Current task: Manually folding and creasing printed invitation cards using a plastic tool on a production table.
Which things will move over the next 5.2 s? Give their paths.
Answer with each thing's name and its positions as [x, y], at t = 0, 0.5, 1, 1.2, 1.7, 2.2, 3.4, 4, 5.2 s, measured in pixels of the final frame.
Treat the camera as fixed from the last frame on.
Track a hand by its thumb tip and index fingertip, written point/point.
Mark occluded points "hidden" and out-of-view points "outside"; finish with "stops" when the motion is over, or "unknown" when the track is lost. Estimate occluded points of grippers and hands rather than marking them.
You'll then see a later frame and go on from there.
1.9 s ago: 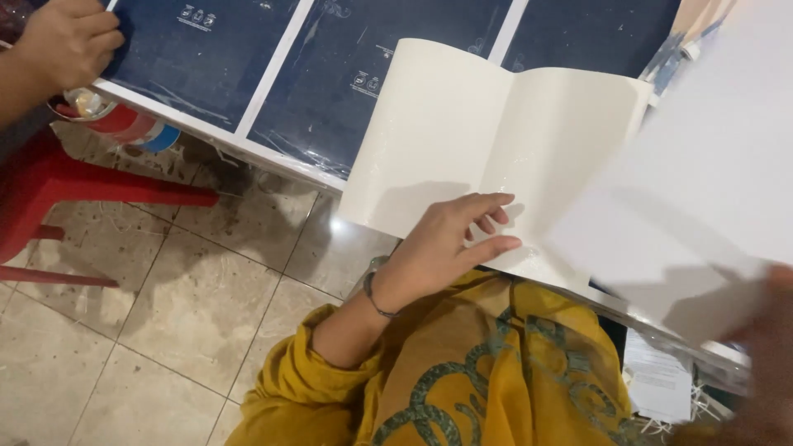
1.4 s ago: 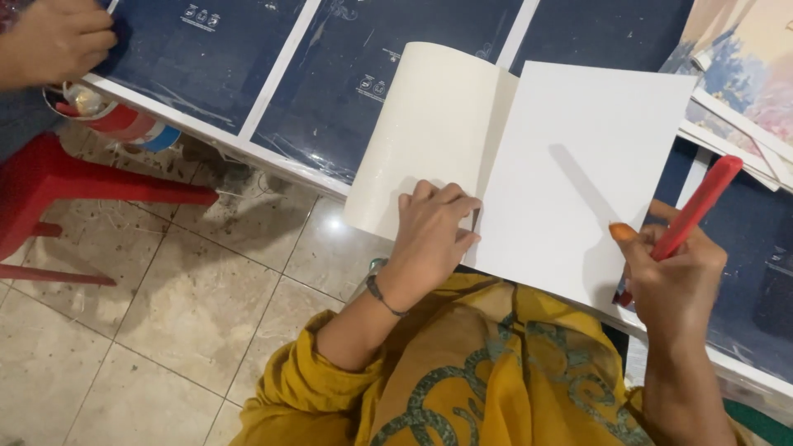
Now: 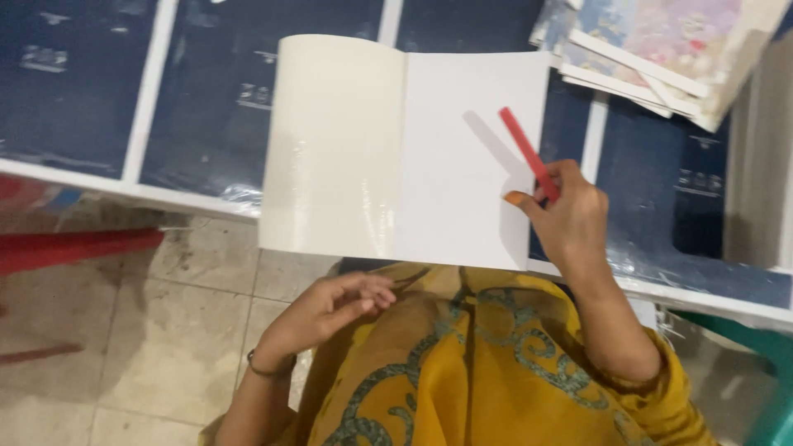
folded invitation card with printed text: [399, 155] [367, 140] [408, 151] [411, 146] [411, 154] [408, 165] outside stops
white insert board: [471, 159] [428, 155] hidden hidden hidden hidden hidden hidden hidden
red plastic creasing stick: [530, 155] [471, 143] [456, 194] [463, 189] [346, 151] [429, 126] [605, 206] [599, 208] [530, 225]
folded floral invitation card with monogram: hidden hidden hidden hidden outside outside outside outside [407, 234]
left hand: [366, 293]/[387, 280] [376, 174]/[379, 132] [429, 210]/[417, 152] [426, 213]/[419, 156] [450, 310]/[466, 256] [334, 200]/[320, 169] outside outside [464, 274]/[435, 258]
right hand: [510, 199]/[541, 179] [466, 185]/[471, 178] [441, 230]/[449, 170] [463, 207]/[458, 162] [373, 137]/[380, 158] [433, 134]/[432, 135] [602, 212]/[625, 209] [606, 218]/[621, 209] [474, 250]/[469, 232]

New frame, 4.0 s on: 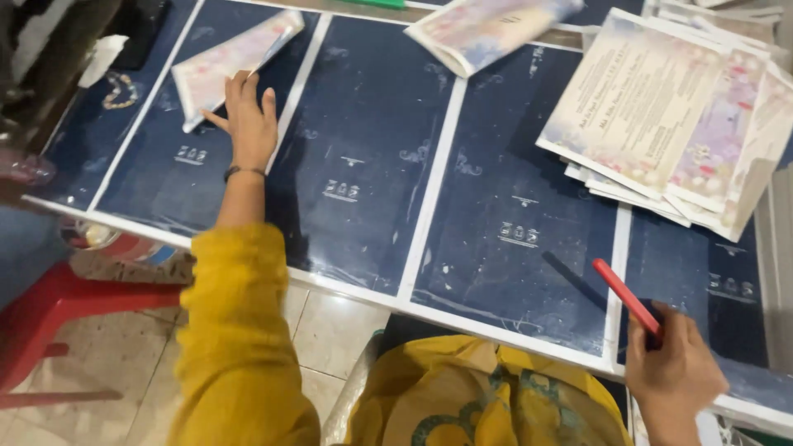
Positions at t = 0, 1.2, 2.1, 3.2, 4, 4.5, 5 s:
red plastic creasing stick: [634, 306] [566, 317] [578, 304] [565, 337] [626, 283] outside outside
folded floral invitation card with monogram: [235, 68] [454, 317] [465, 302] [458, 299] [438, 263] [446, 268] [437, 268]
white insert board: hidden hidden hidden hidden outside outside [714, 269]
left hand: [266, 92]/[255, 76] [505, 359]/[478, 341] [502, 411]/[499, 358] [497, 362]/[494, 329] [324, 292]/[327, 281] [360, 283]/[354, 272] [475, 331]/[476, 300]
right hand: [642, 316]/[656, 309] [513, 337]/[507, 318] [521, 315]/[516, 308] [506, 361]/[510, 328] [631, 328]/[637, 316] outside unknown

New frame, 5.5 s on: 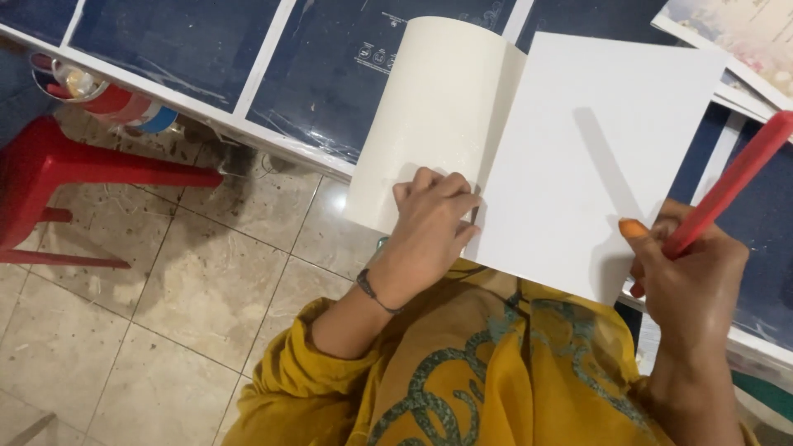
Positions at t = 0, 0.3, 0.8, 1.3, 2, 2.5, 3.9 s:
red plastic creasing stick: [712, 204] [701, 203] [668, 182] [635, 179] [577, 198] [570, 193] [588, 126]
folded floral invitation card with monogram: [477, 155] [476, 154] [491, 146] [493, 150] [536, 151] [535, 151] [534, 158]
left hand: [477, 233]/[480, 213] [475, 232]/[479, 214] [471, 235]/[487, 201] [420, 281]/[438, 269] [549, 230]/[550, 172] [549, 230]/[544, 176] [456, 175]/[438, 130]
right hand: [629, 224]/[647, 244] [620, 224]/[640, 247] [603, 226]/[641, 225] [598, 227]/[628, 224] [554, 238]/[589, 185] [548, 243]/[579, 187] [572, 140]/[588, 172]

